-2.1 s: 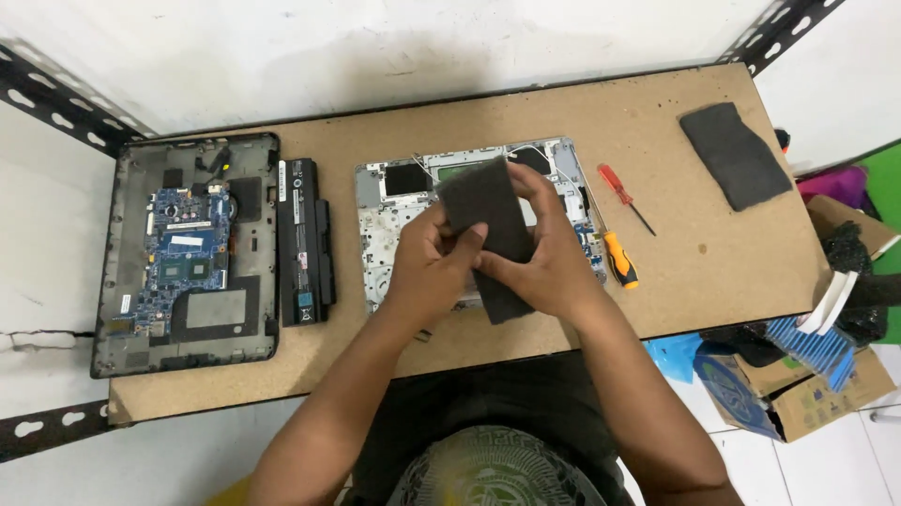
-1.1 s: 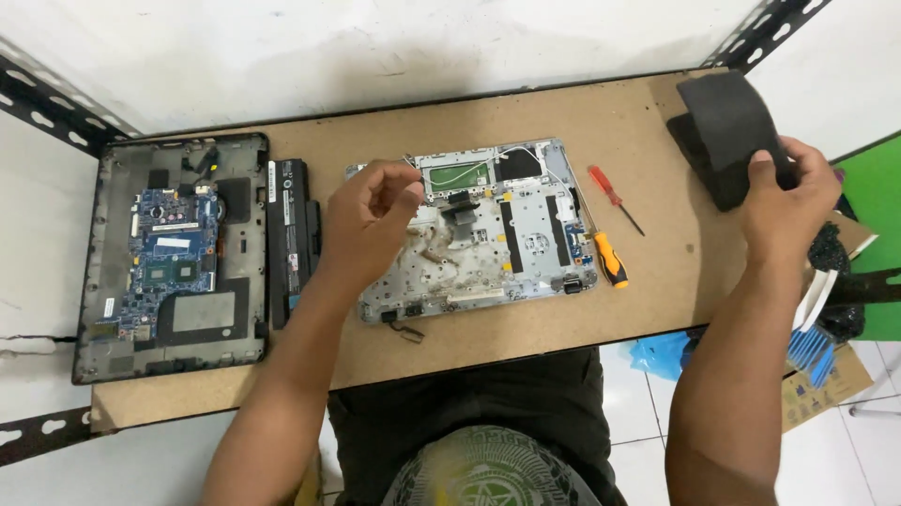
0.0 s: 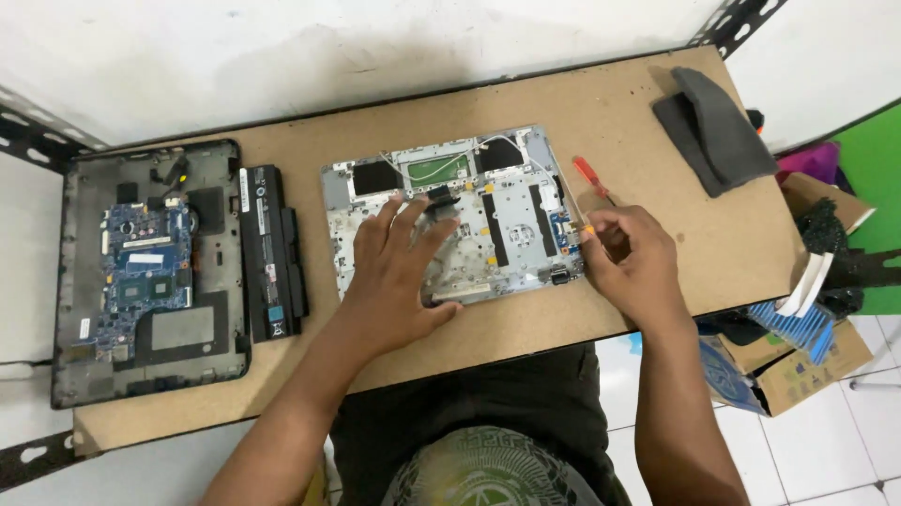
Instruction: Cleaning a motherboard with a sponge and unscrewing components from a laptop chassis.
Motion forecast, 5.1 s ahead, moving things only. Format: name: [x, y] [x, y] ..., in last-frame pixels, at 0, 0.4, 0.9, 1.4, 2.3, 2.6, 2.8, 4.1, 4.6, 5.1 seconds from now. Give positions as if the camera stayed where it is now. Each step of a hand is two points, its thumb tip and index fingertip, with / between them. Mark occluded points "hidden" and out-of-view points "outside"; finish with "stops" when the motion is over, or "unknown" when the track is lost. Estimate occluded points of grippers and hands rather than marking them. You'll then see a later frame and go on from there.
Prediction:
orange-handled screwdriver: [588, 231] [601, 229] [626, 163] [701, 147] [681, 148] [679, 141] [677, 144] [637, 132] [623, 138] [626, 147]
left hand: [453, 311]/[454, 224] [445, 286]/[433, 214] [459, 250]/[450, 196] [447, 239]/[443, 198] [444, 240]/[439, 198] [442, 238]/[437, 197] [446, 245]/[437, 197] [453, 229]/[450, 191] [464, 234]/[465, 201] [463, 235]/[465, 205]
right hand: [583, 234]/[588, 216] [602, 243]/[600, 214] [632, 165]/[638, 159] [707, 130]/[723, 108] [680, 117]/[695, 81] [678, 111]/[691, 75] [670, 112]/[684, 78] [601, 121]/[609, 112] [585, 119]/[598, 123] [586, 117]/[615, 137]

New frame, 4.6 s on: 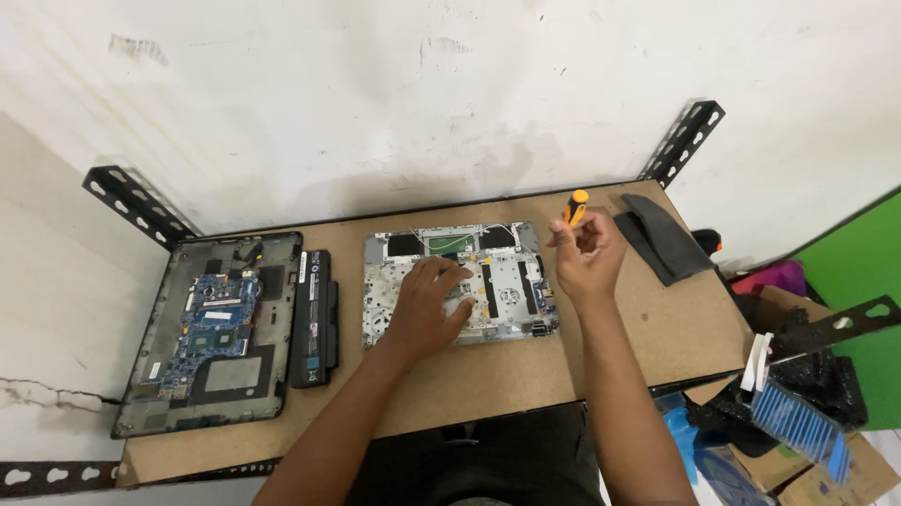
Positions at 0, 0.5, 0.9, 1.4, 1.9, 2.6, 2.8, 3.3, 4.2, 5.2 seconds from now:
orange-handled screwdriver: [569, 222] [571, 225] [550, 224] [552, 212] [556, 213] [565, 212] [567, 225] [567, 209] [568, 205] [558, 231]
left hand: [469, 300]/[470, 275] [468, 301]/[470, 279] [495, 277]/[501, 248] [562, 212]/[568, 183] [576, 211]/[572, 183] [576, 209]/[585, 189] [571, 203]/[589, 184] [579, 207]/[573, 191] [576, 198]/[565, 201] [559, 198]/[570, 187]
right hand: [553, 218]/[563, 221] [553, 217]/[575, 230] [536, 221]/[557, 230] [550, 220]/[550, 230] [546, 237]/[537, 239] [551, 247]/[554, 257] [551, 247]/[555, 258] [547, 250]/[549, 261] [550, 251]/[553, 264] [542, 259]/[545, 268]

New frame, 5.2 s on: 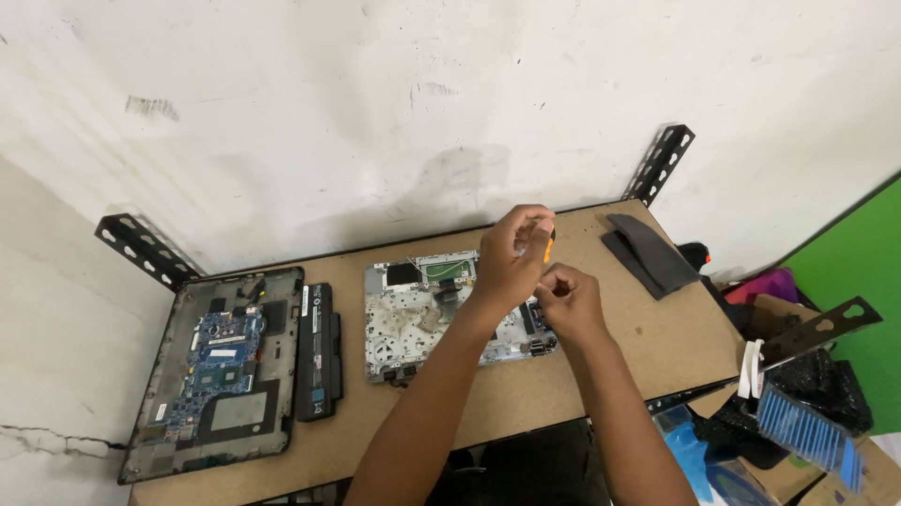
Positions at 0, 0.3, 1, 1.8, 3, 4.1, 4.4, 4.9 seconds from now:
orange-handled screwdriver: [546, 254] [546, 258] [545, 256] [535, 243] [541, 242] [565, 245] [561, 243] [548, 254]
left hand: [544, 224]/[554, 213] [549, 228]/[559, 219] [543, 232]/[558, 218] [552, 237]/[539, 227] [557, 244]/[527, 233] [568, 250]/[572, 222] [573, 248]/[565, 223] [536, 239]/[552, 211]
right hand: [534, 282]/[538, 291] [534, 283]/[538, 292] [530, 293]/[537, 295] [526, 302]/[533, 296] [531, 301]/[531, 293] [535, 297]/[544, 306] [538, 302]/[545, 309] [552, 278]/[552, 272]

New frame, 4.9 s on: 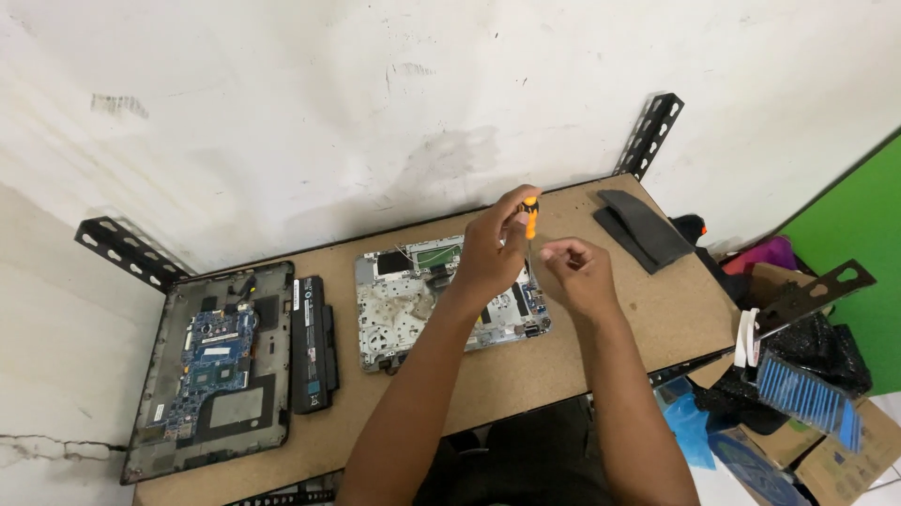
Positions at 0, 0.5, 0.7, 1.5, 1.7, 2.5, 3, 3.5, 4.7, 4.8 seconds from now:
orange-handled screwdriver: [531, 231] [516, 227] [531, 231] [572, 232] [566, 235] [553, 232] stops
small red screwdriver: hidden [550, 265] [550, 265] [550, 265] [550, 265] [529, 250] [528, 240] [526, 242] [512, 241] [515, 235]
left hand: [521, 217]/[536, 187] [505, 204]/[490, 187] [515, 224]/[494, 201] [456, 280]/[457, 271] [449, 278]/[449, 274] [449, 286]/[448, 279] [457, 292]/[457, 285] [456, 291]/[456, 284] [529, 256]/[532, 237] [536, 245]/[542, 229]
right hand: [541, 256]/[542, 249] [539, 259]/[529, 254] [549, 259]/[540, 256] [598, 265]/[592, 257] [596, 265]/[589, 259] [547, 263]/[541, 243] [544, 247]/[536, 244] [541, 249]/[533, 246] [527, 252]/[526, 257] [534, 248]/[530, 257]

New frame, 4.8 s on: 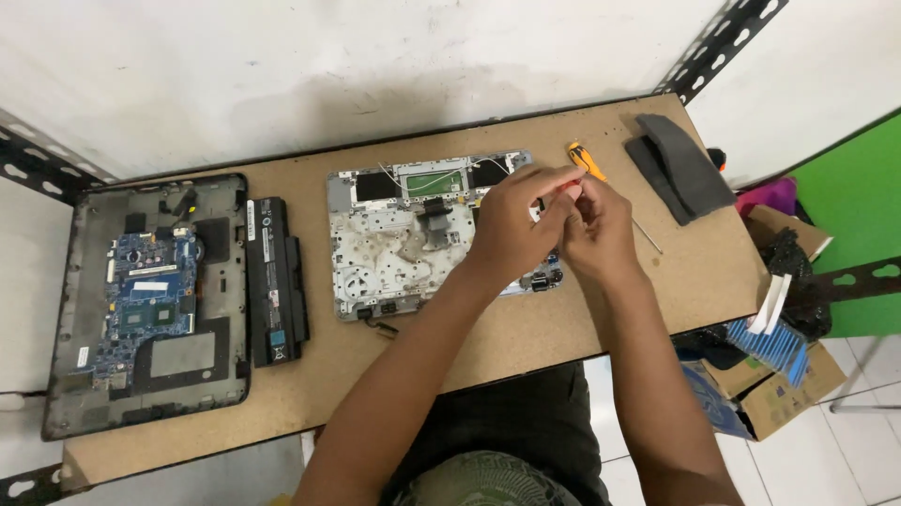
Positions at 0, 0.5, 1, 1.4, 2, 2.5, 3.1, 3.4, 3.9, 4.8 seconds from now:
small red screwdriver: [570, 188] [568, 196] [570, 193] [567, 192] [559, 197] [553, 206] [567, 201] [567, 203] [567, 199] [561, 195]
left hand: [572, 190]/[583, 169] [576, 196]/[581, 187] [581, 191]/[581, 183] [576, 188]/[578, 181] [569, 191]/[568, 188] [575, 195]/[575, 189] [581, 188]/[586, 181] [581, 195]/[588, 183] [577, 192]/[578, 184] [578, 188]/[567, 193]
right hand: [565, 190]/[557, 202] [557, 200]/[554, 218] [560, 187]/[551, 212] [554, 192]/[550, 208] [549, 197]/[550, 216] [548, 200]/[558, 209] [554, 202]/[553, 207] [543, 198]/[539, 193] [553, 200]/[547, 210] [553, 202]/[555, 222]

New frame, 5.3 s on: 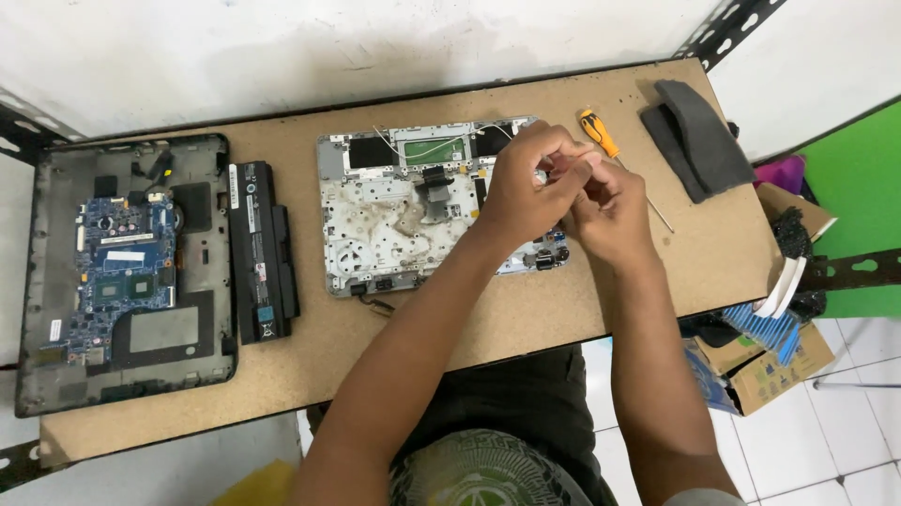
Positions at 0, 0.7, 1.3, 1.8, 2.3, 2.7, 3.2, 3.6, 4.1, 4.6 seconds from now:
silver laptop chassis: [439, 207] [439, 207] [439, 207] [439, 207] [439, 207] [439, 207] [439, 208] [455, 217] [467, 243] [457, 251]
small red screwdriver: [573, 169] [557, 176] [550, 168] [590, 150] [614, 162] [601, 212] [558, 302] [573, 263] [554, 223] [468, 163]
left hand: [589, 161]/[580, 165] [563, 149]/[564, 153] [557, 156]/[556, 145] [552, 162]/[558, 148] [553, 184]/[566, 170] [529, 164]/[541, 147] [406, 144]/[377, 119] [399, 197]/[359, 177] [444, 295]/[412, 296] [533, 348]/[504, 343]
right hand: [562, 169]/[552, 180] [555, 199]/[551, 188] [543, 187]/[546, 195] [566, 174]/[570, 176] [582, 185]/[603, 133] [609, 179]/[593, 195] [536, 252]/[544, 286] [565, 209]/[559, 240] [529, 184]/[527, 207] [453, 173]/[466, 195]

